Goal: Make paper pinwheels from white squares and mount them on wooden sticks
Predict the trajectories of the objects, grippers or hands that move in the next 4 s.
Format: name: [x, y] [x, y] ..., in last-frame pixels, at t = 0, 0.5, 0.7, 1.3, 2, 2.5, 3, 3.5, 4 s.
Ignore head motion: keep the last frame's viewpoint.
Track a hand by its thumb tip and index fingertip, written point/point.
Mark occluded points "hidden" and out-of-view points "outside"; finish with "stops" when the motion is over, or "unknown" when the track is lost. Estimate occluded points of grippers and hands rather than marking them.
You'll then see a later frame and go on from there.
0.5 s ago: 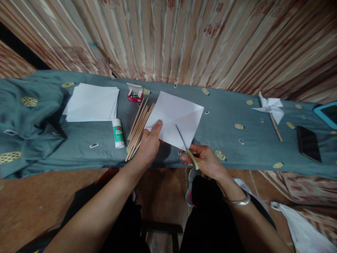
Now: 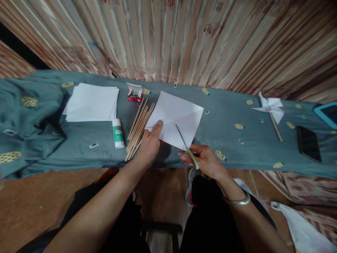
creased white paper square: [175, 119] [167, 115] [159, 113] [183, 145] [184, 120] [160, 106] [162, 105] [165, 107] [165, 106]
scissors with pale green handles: [187, 149] [187, 149] [205, 148] [210, 131] [219, 124] [194, 142] [188, 148] stops
left hand: [161, 120]/[162, 118] [150, 114]/[150, 110] [145, 112]/[145, 107] [173, 132]/[171, 135] [176, 125]/[177, 120] [149, 109]/[151, 103] [149, 109]/[152, 103] [152, 109]/[155, 104] [153, 110]/[156, 106]
right hand: [179, 160]/[181, 156] [184, 165]/[184, 159] [201, 157]/[199, 155] [200, 140]/[199, 135] [204, 125]/[206, 124] [194, 144]/[184, 146] [189, 157]/[178, 155] stops

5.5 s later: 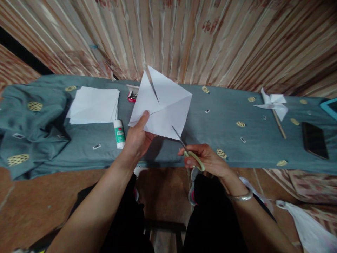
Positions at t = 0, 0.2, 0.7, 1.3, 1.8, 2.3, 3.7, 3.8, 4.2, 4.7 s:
creased white paper square: [161, 108] [161, 108] [167, 111] [167, 111] [168, 112] [170, 115] stops
left hand: [149, 111]/[150, 105] [149, 111]/[151, 105] [155, 114]/[156, 108] [154, 114]/[155, 108] [157, 115]/[157, 110] [159, 116]/[160, 113] [160, 117]/[159, 112] stops

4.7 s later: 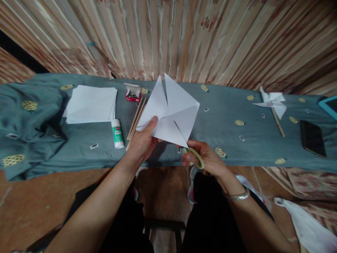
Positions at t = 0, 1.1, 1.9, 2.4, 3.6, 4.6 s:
creased white paper square: [170, 114] [170, 114] [160, 107] [160, 109] [169, 117] [170, 118]
scissors with pale green handles: [187, 148] [187, 148] [189, 155] [196, 149] [187, 151] [186, 151]
left hand: [160, 116]/[159, 112] [158, 118]/[159, 112] [149, 112]/[148, 105] [148, 112]/[147, 104] [158, 121]/[157, 114] [159, 121]/[157, 115]
right hand: [182, 157]/[179, 153] [184, 155]/[177, 151] [196, 167]/[180, 166] [216, 159]/[187, 163] [191, 159]/[176, 161] [186, 157]/[176, 161]

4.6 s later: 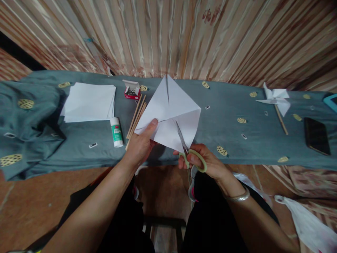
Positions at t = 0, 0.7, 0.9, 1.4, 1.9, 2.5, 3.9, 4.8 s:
scissors with pale green handles: [186, 150] [186, 150] [186, 150] [186, 150] [186, 150] [188, 152] [196, 153] [189, 153]
right hand: [187, 157]/[176, 160] [185, 158]/[177, 159] [185, 158]/[176, 159] [183, 159]/[175, 158] [185, 157]/[176, 159] [184, 158]/[176, 160] [201, 164]/[187, 165] [186, 160]/[178, 160]

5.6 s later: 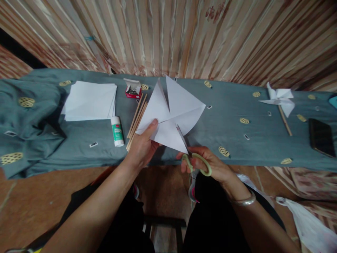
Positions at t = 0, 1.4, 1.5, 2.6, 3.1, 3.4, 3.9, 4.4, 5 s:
creased white paper square: [171, 118] [185, 118] [180, 119] [166, 105] stops
scissors with pale green handles: [190, 153] [220, 119] [215, 120] [190, 149] [190, 149] stops
left hand: [159, 119]/[159, 113] [196, 133]/[190, 121] [187, 126]/[180, 116] [162, 114]/[160, 104] [171, 124]/[169, 114] [171, 125]/[169, 120] stops
right hand: [191, 161]/[179, 161] [203, 123]/[206, 121] [198, 125]/[201, 122] [185, 157]/[182, 158] [186, 159]/[184, 159] [186, 160]/[184, 160] [184, 164]/[182, 159] stops

